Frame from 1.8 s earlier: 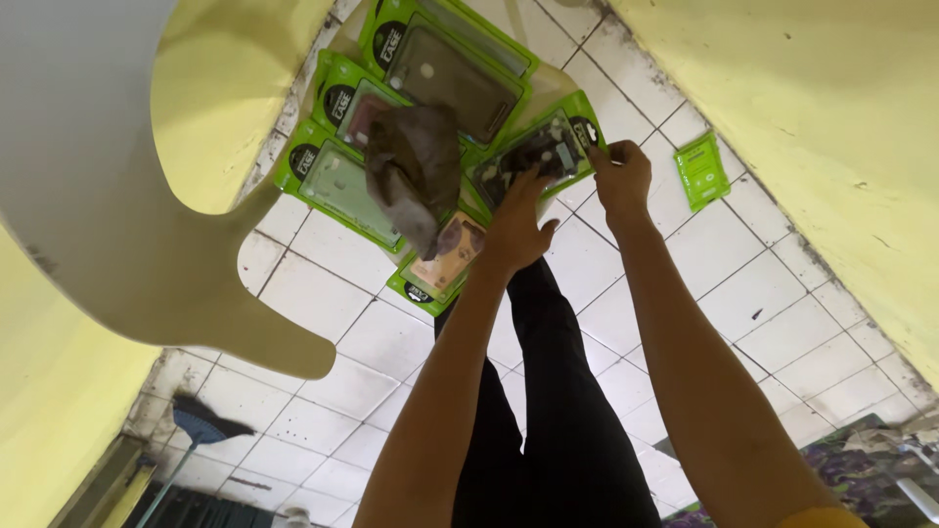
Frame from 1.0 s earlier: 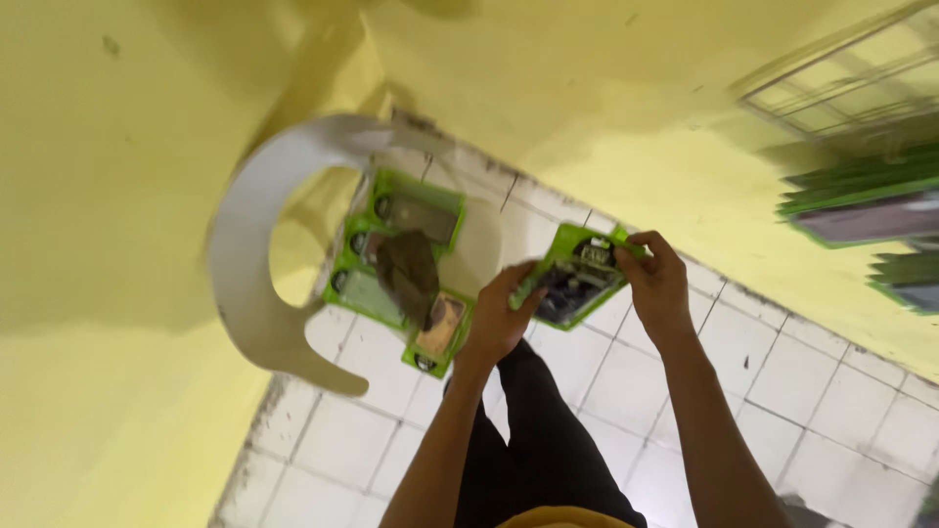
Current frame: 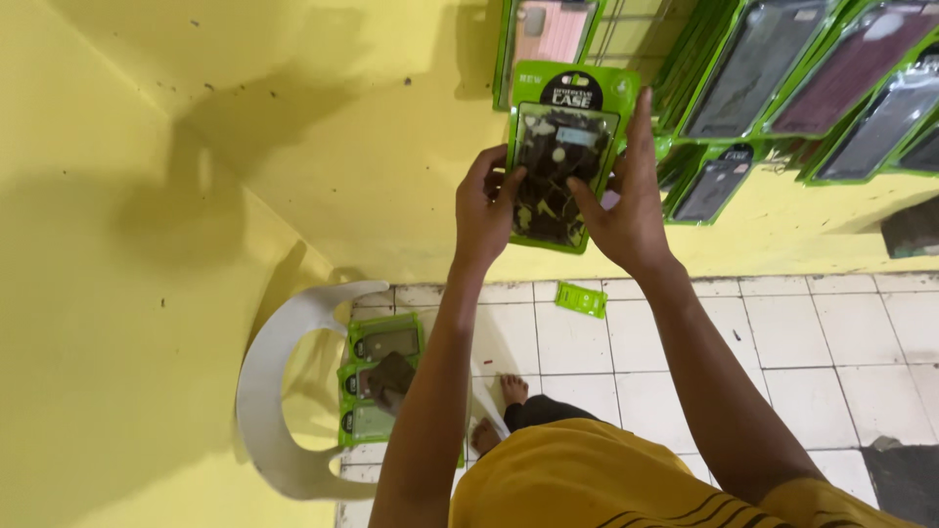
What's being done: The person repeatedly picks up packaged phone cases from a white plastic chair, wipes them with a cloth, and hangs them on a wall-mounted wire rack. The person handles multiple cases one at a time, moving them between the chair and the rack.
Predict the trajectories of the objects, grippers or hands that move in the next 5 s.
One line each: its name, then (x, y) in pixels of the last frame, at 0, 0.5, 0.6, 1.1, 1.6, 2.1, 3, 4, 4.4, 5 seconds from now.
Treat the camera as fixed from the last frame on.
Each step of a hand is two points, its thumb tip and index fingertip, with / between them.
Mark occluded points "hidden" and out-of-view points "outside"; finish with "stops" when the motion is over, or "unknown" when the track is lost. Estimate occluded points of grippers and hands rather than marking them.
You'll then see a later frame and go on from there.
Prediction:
packaged black patterned phone case: (563, 157) (559, 81) (555, 82) (550, 80) (504, 119) hidden hidden hidden hidden hidden
packaged smoky brown phone case: (386, 345) (386, 345) (386, 345) (386, 345) (386, 345) (386, 345) (430, 339) (550, 107) (544, 76) (540, 88)
left hand: (521, 169)/(516, 150) (514, 96)/(508, 74) (512, 90)/(506, 68) (507, 106)/(491, 97) (381, 314)/(375, 313) (370, 415)/(364, 411) (395, 407)/(381, 397) (504, 171)/(491, 148) (500, 118)/(477, 96) (483, 145)/(445, 132)
right hand: (572, 181)/(635, 91) (563, 113)/(606, 17) (561, 111)/(602, 17) (556, 139)/(589, 58) (464, 289)/(463, 250) (396, 373)/(382, 346) (435, 362)/(436, 356) (546, 181)/(547, 174) (537, 128)/(539, 130) (528, 152)/(535, 142)

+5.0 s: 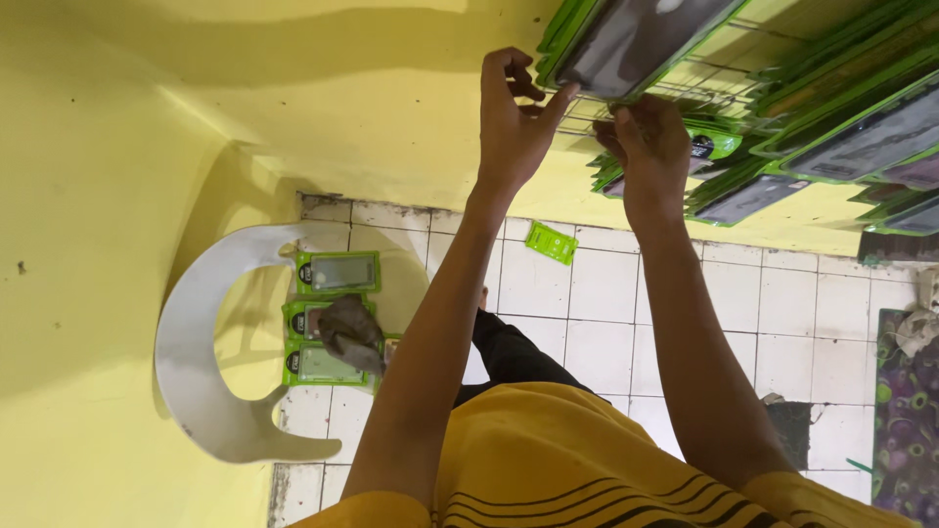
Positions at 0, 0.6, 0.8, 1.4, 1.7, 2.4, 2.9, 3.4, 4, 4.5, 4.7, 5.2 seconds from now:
packaged smoky brown phone case: (638, 29) (609, 38) (609, 38) (609, 38) (609, 38) (609, 38) (609, 38) hidden hidden hidden hidden hidden
packaged blue-gray phone case: (337, 271) (337, 271) (337, 271) (344, 287) (371, 287) (434, 298) (577, 199) (663, 38) (667, 26) outside stops
packaged peach patterned phone case: (380, 390) (380, 390) (380, 390) (380, 390) (380, 390) (380, 390) (380, 390) (380, 390) (380, 390) (380, 390) (380, 390) (372, 373)
left hand: (573, 95)/(527, 64) (366, 300)/(352, 297) (331, 342)/(320, 338) (351, 337)/(344, 334) (364, 345)/(360, 341) (408, 342)/(406, 340) (525, 239)/(524, 236) (592, 82)/(587, 73) (575, 88)/(559, 83) (448, 202)/(439, 199) (368, 286)/(363, 284) (367, 390)/(345, 399)
right hand: (622, 116)/(629, 104) (473, 244)/(471, 240) (391, 288)/(389, 282) (350, 304)/(337, 272) (384, 307)/(382, 282) (446, 340)/(448, 319) (578, 267)/(581, 253) (649, 131)/(652, 119) (627, 130)/(629, 132) (540, 213)/(542, 202) (477, 258)/(475, 255) (384, 361)/(382, 337)

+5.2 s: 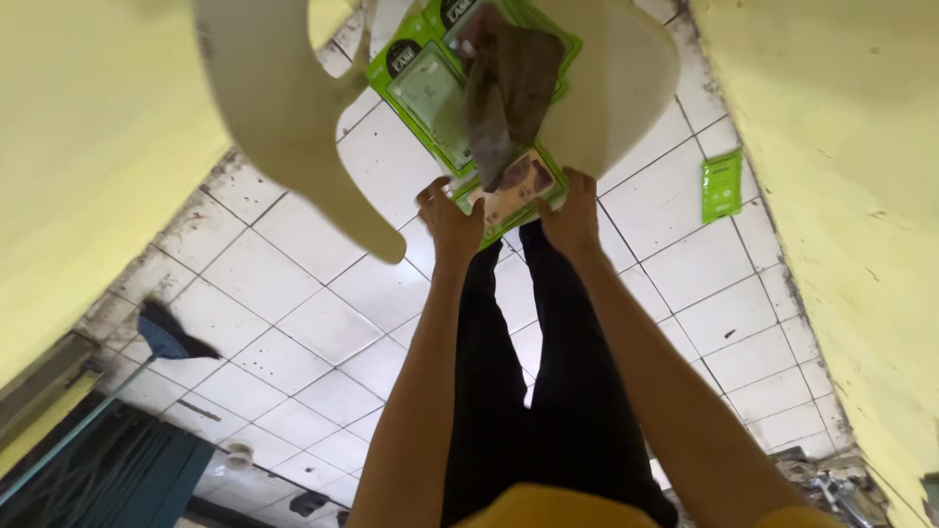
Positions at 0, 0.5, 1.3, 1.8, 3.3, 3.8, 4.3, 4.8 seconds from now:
packaged peach patterned phone case: (508, 191) (493, 160) (912, 510) outside outside stops
packaged mint green phone case: (430, 97) (430, 97) (430, 97) (430, 97) (430, 97) (430, 97) (451, 116) (447, 122)
brown-gray cloth: (509, 88) (509, 88) (509, 88) (509, 88) (509, 88) (509, 88) (521, 99) (593, 119)
left hand: (481, 202)/(446, 181) (458, 167)/(432, 157) outside/(917, 512) unknown
right hand: (537, 199)/(568, 167) (512, 163)/(545, 125) outside outside outside (679, 251)/(679, 241) (498, 154)/(489, 116) (559, 149)/(561, 111)

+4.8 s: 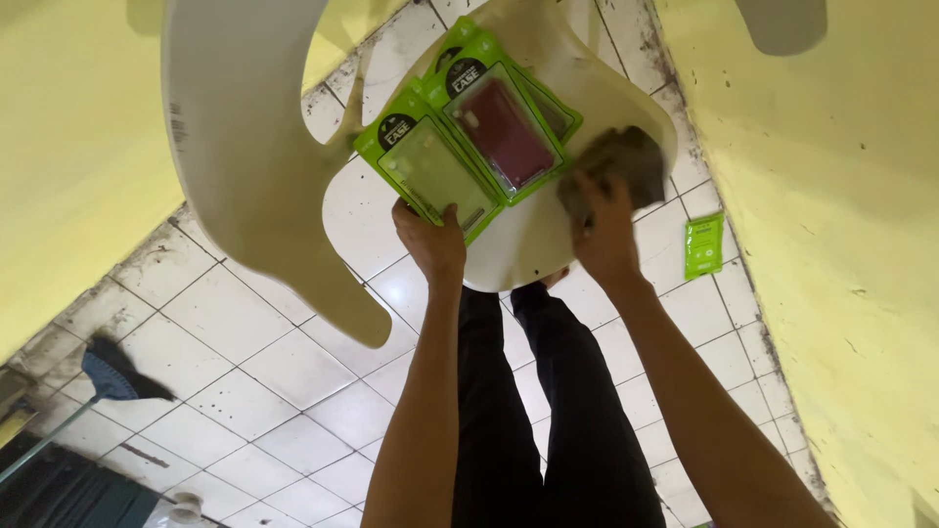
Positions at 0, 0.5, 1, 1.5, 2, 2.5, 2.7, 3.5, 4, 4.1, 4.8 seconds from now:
packaged mint green phone case: (431, 172) (610, 217) outside hidden outside outside outside outside outside outside hidden
brown-gray cloth: (616, 173) (659, 204) stops
left hand: (454, 208)/(412, 198) (621, 314)/(603, 269) outside unknown
right hand: (582, 219)/(585, 173) (663, 312)/(668, 273) outside unknown

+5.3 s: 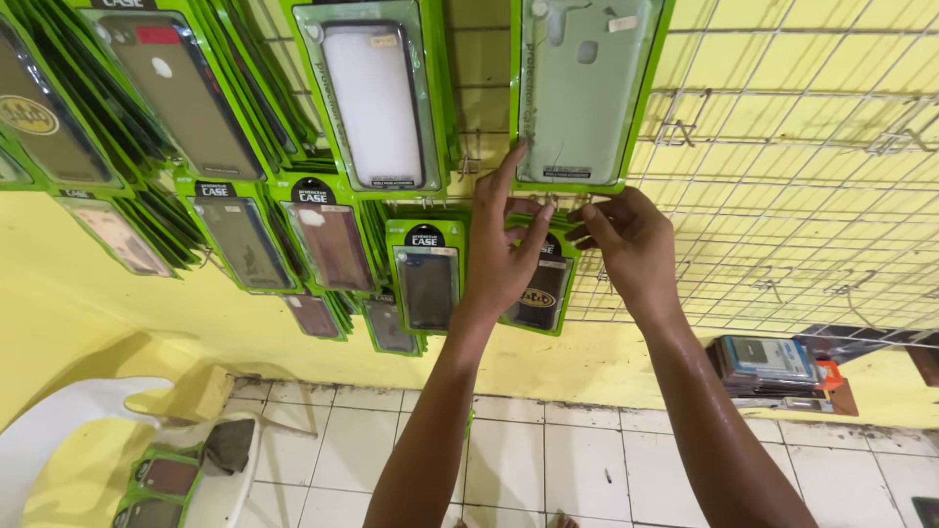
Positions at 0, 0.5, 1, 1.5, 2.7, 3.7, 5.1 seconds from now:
packaged mint green phone case: (582, 85) (530, 133) hidden hidden hidden hidden hidden
packaged maroon phone case: (167, 475) (167, 475) (167, 475) (167, 475) (125, 498) (289, 510) (315, 248)
left hand: (550, 208)/(519, 144) (401, 399)/(401, 381) outside outside (87, 527)/(90, 527) (184, 526)/(192, 511) (197, 272)/(163, 221)
right hand: (588, 210)/(586, 196) (436, 369)/(431, 363) outside outside outside/(75, 523) outside (227, 285)/(223, 237)

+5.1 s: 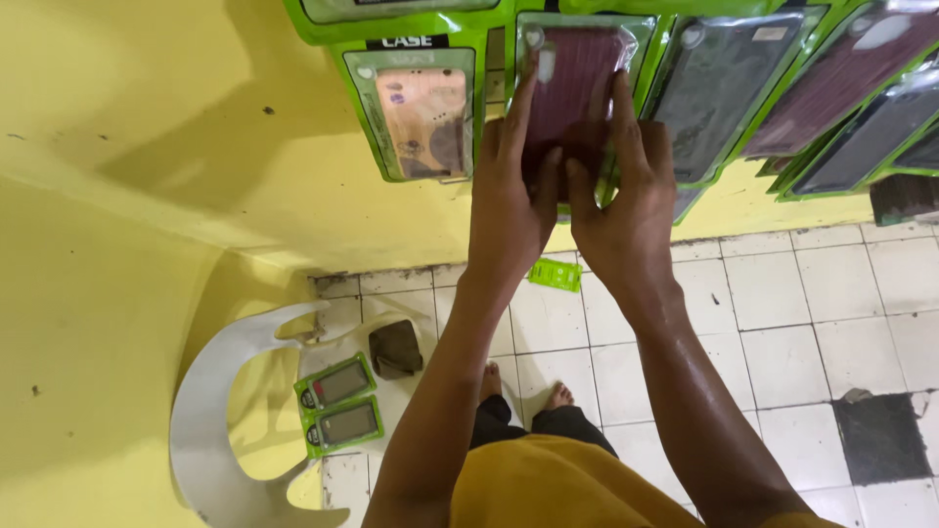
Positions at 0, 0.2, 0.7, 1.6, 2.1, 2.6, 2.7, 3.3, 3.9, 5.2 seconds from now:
packaged maroon phone case: (575, 95) (572, 94) (583, 75) hidden hidden hidden hidden hidden hidden hidden
packaged dark olive phone case: (345, 425) (345, 425) (345, 425) (345, 425) (379, 433) (411, 433) (413, 419) (584, 250) (625, 85) (596, 72)
left hand: (548, 152)/(527, 68) (552, 155)/(521, 68) (568, 172)/(538, 105) (361, 494)/(355, 485) (368, 460)/(358, 475) (375, 461)/(361, 468) (372, 453)/(357, 457) (541, 329)/(524, 293) (577, 158)/(561, 126) (562, 135)/(550, 126)
right hand: (585, 162)/(626, 77) (572, 162)/(618, 81) (584, 170)/(601, 93) (397, 438)/(391, 427) (390, 456)/(365, 445) (393, 448)/(385, 427) (395, 433)/(391, 416) (577, 344)/(571, 334) (632, 184)/(630, 176) (639, 121)/(590, 135)

